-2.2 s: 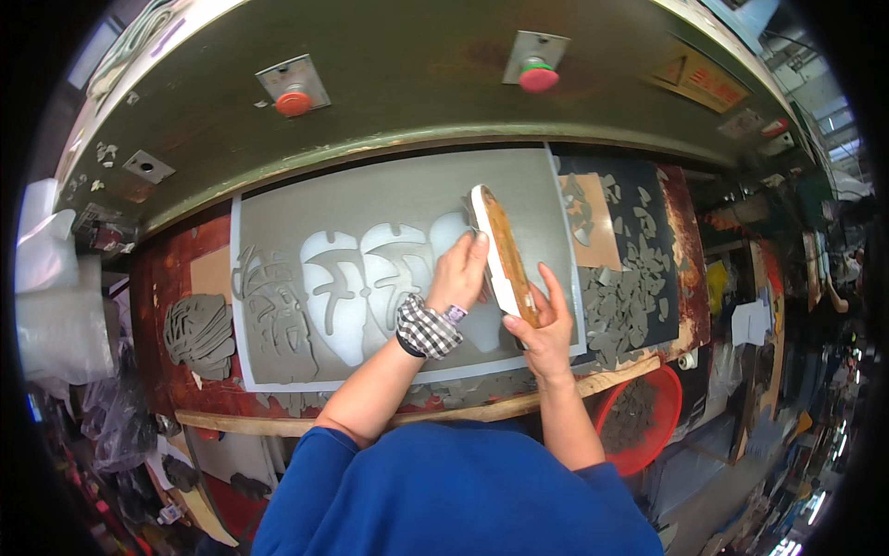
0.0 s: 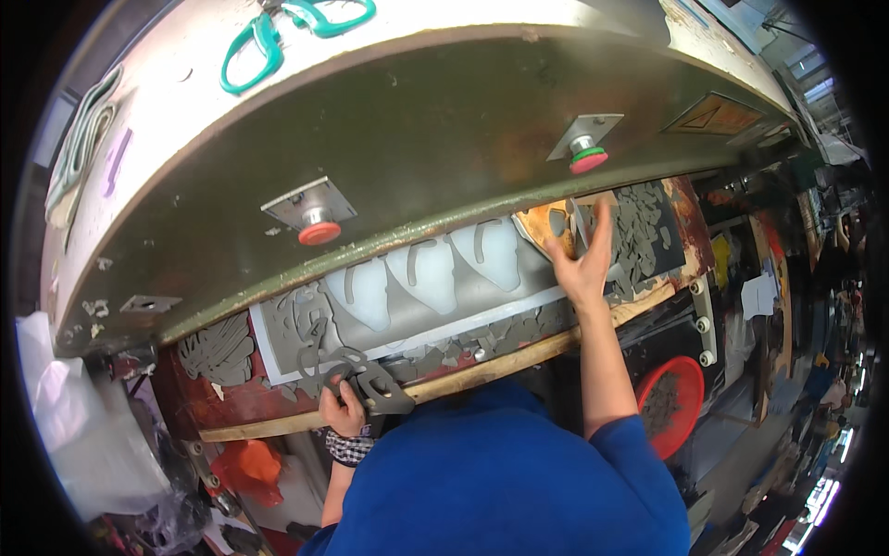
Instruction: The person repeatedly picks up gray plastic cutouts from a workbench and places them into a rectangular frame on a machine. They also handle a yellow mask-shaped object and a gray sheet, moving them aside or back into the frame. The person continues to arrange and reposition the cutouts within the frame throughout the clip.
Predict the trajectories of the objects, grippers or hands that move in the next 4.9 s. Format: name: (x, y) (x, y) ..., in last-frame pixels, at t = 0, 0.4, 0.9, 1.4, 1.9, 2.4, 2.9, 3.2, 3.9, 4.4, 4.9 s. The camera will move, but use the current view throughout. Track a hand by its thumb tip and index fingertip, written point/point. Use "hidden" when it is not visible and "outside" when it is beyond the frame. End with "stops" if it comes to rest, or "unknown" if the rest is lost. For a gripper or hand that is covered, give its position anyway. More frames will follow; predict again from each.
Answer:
yellow mask-shaped cutting die: (551, 227) (542, 218) (529, 207) (538, 240) (663, 292) (645, 381) (678, 315) (663, 319) (664, 348) stops
small bunch of gray cutouts: (303, 325) (303, 325) (303, 325) (303, 325) (303, 325) (303, 325) (303, 325) (303, 325) (336, 331) (341, 322) (332, 314)
gray perforated cutout: (361, 381) (341, 336) (344, 331) (366, 397) (446, 375) (616, 396) (428, 420) (299, 460) hidden hidden hidden
gray perforated cutout: hidden hidden hidden hidden (630, 280) (626, 392) (434, 424) (310, 467) hidden hidden hidden
red wooden sliding table: (438, 327) (438, 327) (434, 286) (430, 315) stops
left hand: (341, 386)/(338, 378) (318, 332)/(314, 325) (320, 330)/(314, 328) (321, 397)/(319, 384) (437, 357)/(434, 335) (629, 384)/(618, 356) (414, 420)/(418, 395) (280, 460)/(268, 430) (343, 435)/(335, 415) (356, 424)/(366, 409) (338, 429)/(357, 428)
right hand: (547, 238)/(602, 200) (504, 168)/(593, 151) (500, 312)/(504, 293) (532, 288)/(562, 248) (657, 323)/(656, 303) (622, 437)/(644, 400) (662, 357)/(675, 340) (648, 345)/(674, 325) (406, 436)/(413, 398) (406, 438)/(414, 413) (387, 437)/(386, 413)

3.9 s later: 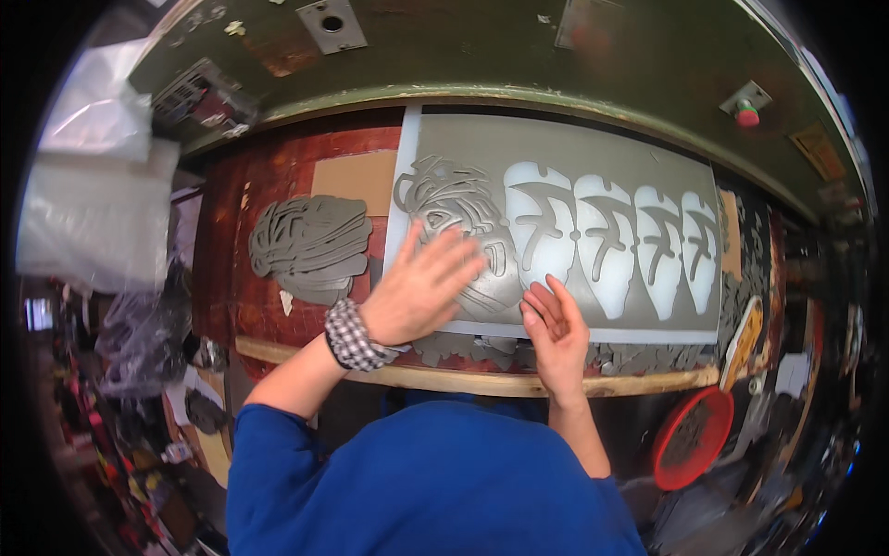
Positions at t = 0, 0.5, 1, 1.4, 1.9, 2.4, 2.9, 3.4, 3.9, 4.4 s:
thick stack of gray cutouts: (310, 246) (310, 246) (310, 246) (310, 246) (310, 246) (310, 246) (310, 246) (326, 236) (327, 253) (309, 267)
small bunch of gray cutouts: (451, 215) (449, 208) (439, 204) (429, 196) (216, 131) (182, 201) (295, 223) hidden hidden hidden
left hand: (448, 294)/(473, 248) (473, 284)/(504, 262) (437, 291)/(470, 291) (433, 228)/(448, 187) (140, 117)/(163, 89) (132, 187)/(145, 167) (363, 233)/(353, 199) (277, 206)/(281, 212) (299, 200)/(294, 196) (285, 245)/(288, 217)
right hand: (528, 317)/(548, 279) (525, 320)/(541, 297) (508, 308)/(508, 287) (505, 285)/(507, 255) (484, 284)/(490, 264) (493, 277)/(496, 259) (401, 236)/(404, 214) (354, 196)/(379, 193) (334, 245)/(346, 220) (339, 267)/(351, 236)

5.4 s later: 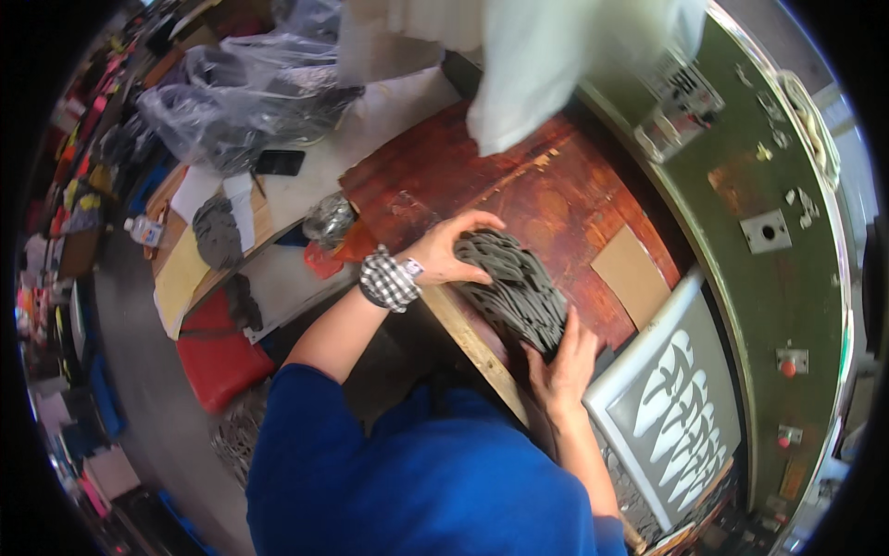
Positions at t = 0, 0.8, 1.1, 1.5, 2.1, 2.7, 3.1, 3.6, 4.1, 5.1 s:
large gray sheet: (676, 406) (676, 406) (676, 406) (676, 406) (676, 406) (676, 406) (676, 406) (676, 406) (694, 442) (653, 425)
thick stack of gray cutouts: (514, 289) (530, 303) (416, 414) (292, 338) (217, 236) (238, 233) (204, 235) (204, 235) hidden hidden
left hand: (485, 286)/(502, 225) (516, 283)/(512, 220) (435, 384)/(450, 336) (295, 320)/(305, 285) (218, 214)/(217, 198) (234, 252)/(240, 260) (287, 281)/(270, 258) (553, 432)/(578, 428) (603, 326)/(596, 304) (601, 402)/(610, 382)
right hand: (532, 349)/(577, 309) (558, 346)/(602, 328) (448, 455)/(472, 429) (325, 389)/(336, 376) (223, 248)/(238, 248) (283, 309)/(301, 299) (416, 422)/(427, 413) (487, 516)/(499, 512) (667, 510)/(675, 512) (644, 550)/(656, 553)

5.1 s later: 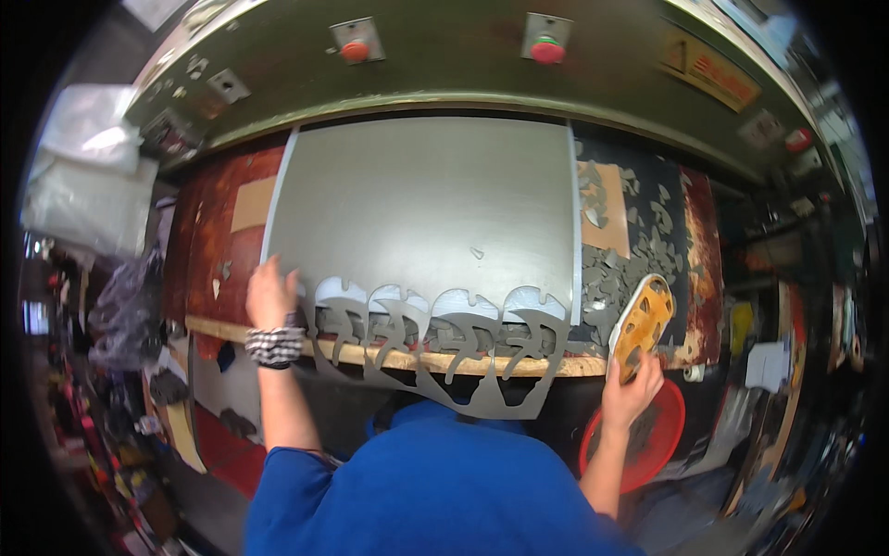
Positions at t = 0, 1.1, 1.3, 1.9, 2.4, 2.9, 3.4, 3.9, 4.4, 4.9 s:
yellow mask-shaped cutting die: (642, 327) (630, 305) (525, 228) (528, 224) (539, 209) stops
large gray sheet: (428, 243) (425, 203) stops
handful of gray scraps: (606, 278) (606, 278) (606, 278) (606, 278) (573, 296) (559, 332) (574, 340) (612, 404) hidden hidden
left hand: (294, 280)/(279, 264) (445, 254)/(453, 251) (424, 232)/(433, 228) (515, 258)/(522, 217) (582, 324)/(603, 280) (585, 334)/(619, 277) (612, 340)/(642, 290) (661, 406)/(702, 378) (687, 309)/(698, 292) (650, 320)/(649, 307)
right hand: (609, 365)/(634, 358) (630, 361)/(617, 306) (531, 288)/(562, 264) (569, 174)/(567, 158) (598, 304)/(600, 286) (627, 259)/(629, 248) (641, 304)/(651, 298) (693, 388)/(697, 384) (627, 487)/(622, 485) (635, 464)/(638, 463)

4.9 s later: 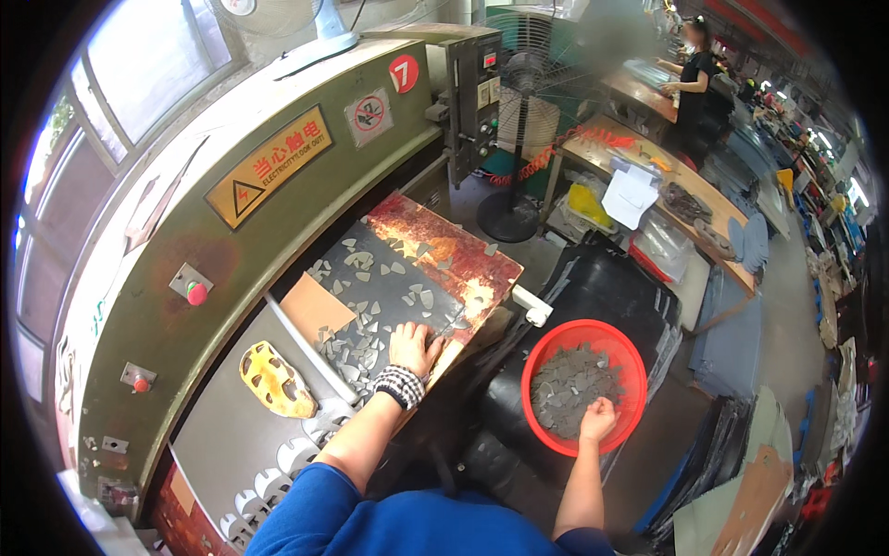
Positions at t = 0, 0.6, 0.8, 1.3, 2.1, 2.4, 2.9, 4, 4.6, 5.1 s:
yellow mask-shaped cutting die: (276, 379) (276, 379) (276, 379) (285, 371) (206, 461) (197, 448) hidden (184, 451) (184, 440) (186, 439)
red wooden sliding table: (320, 368) (320, 368) (320, 368) (320, 368) (320, 368) (280, 442) (259, 431) (248, 449) stops
left hand: (438, 340)/(428, 333) (472, 435)/(476, 431) (356, 431)/(362, 424) (225, 495)/(210, 494) (209, 493)/(211, 498) (196, 481)/(195, 479) (186, 461)/(196, 469) (199, 488)/(193, 481) (189, 463)/(196, 471) (191, 483)/(184, 475)
right hand: (597, 401)/(599, 399) (543, 344)/(544, 339) (391, 377)/(386, 343) (324, 398)/(299, 349) (231, 502)/(195, 460) (207, 418)/(205, 379) (198, 264)/(226, 223) (214, 489)/(182, 454) (199, 458)/(199, 412) (226, 471)/(203, 425)

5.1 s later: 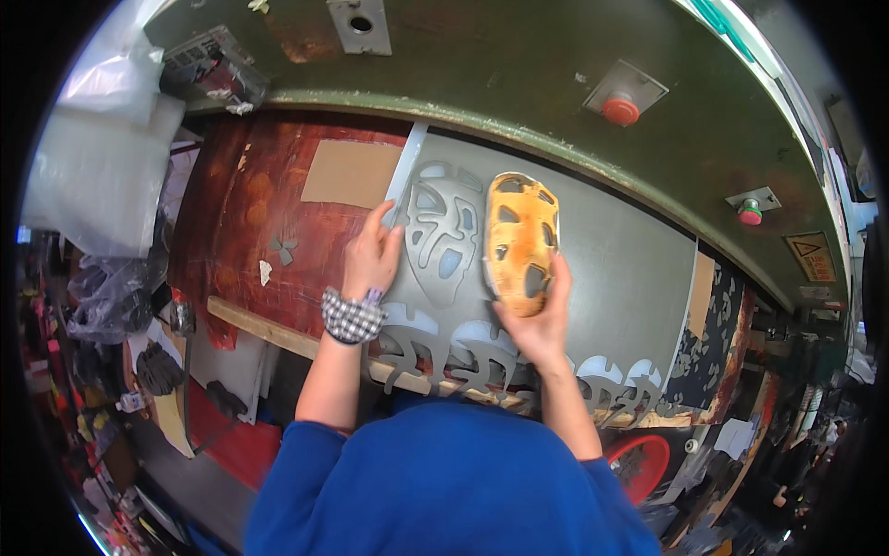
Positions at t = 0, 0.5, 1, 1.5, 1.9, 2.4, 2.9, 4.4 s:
yellow mask-shaped cutting die: (521, 240) (532, 177) (532, 177) (532, 177) (515, 219) (559, 269) (619, 292) hidden
red wooden sliding table: (486, 264) (499, 250) (515, 239) (511, 250) (488, 277) (488, 277) (488, 277) (609, 233)
left hand: (394, 231)/(388, 208) (383, 234)/(381, 237) (390, 174)/(392, 187) (368, 228)/(373, 245) (395, 244)/(393, 230) (505, 235)/(497, 247) (455, 239)/(449, 218) (352, 130)/(348, 144)
right hand: (498, 305)/(551, 252) (742, 212)/(767, 245) (696, 263)/(712, 275) (695, 302)/(706, 300) (484, 288)/(533, 231) (562, 330)/(592, 273) (580, 357)/(642, 318) (584, 227)/(606, 214)

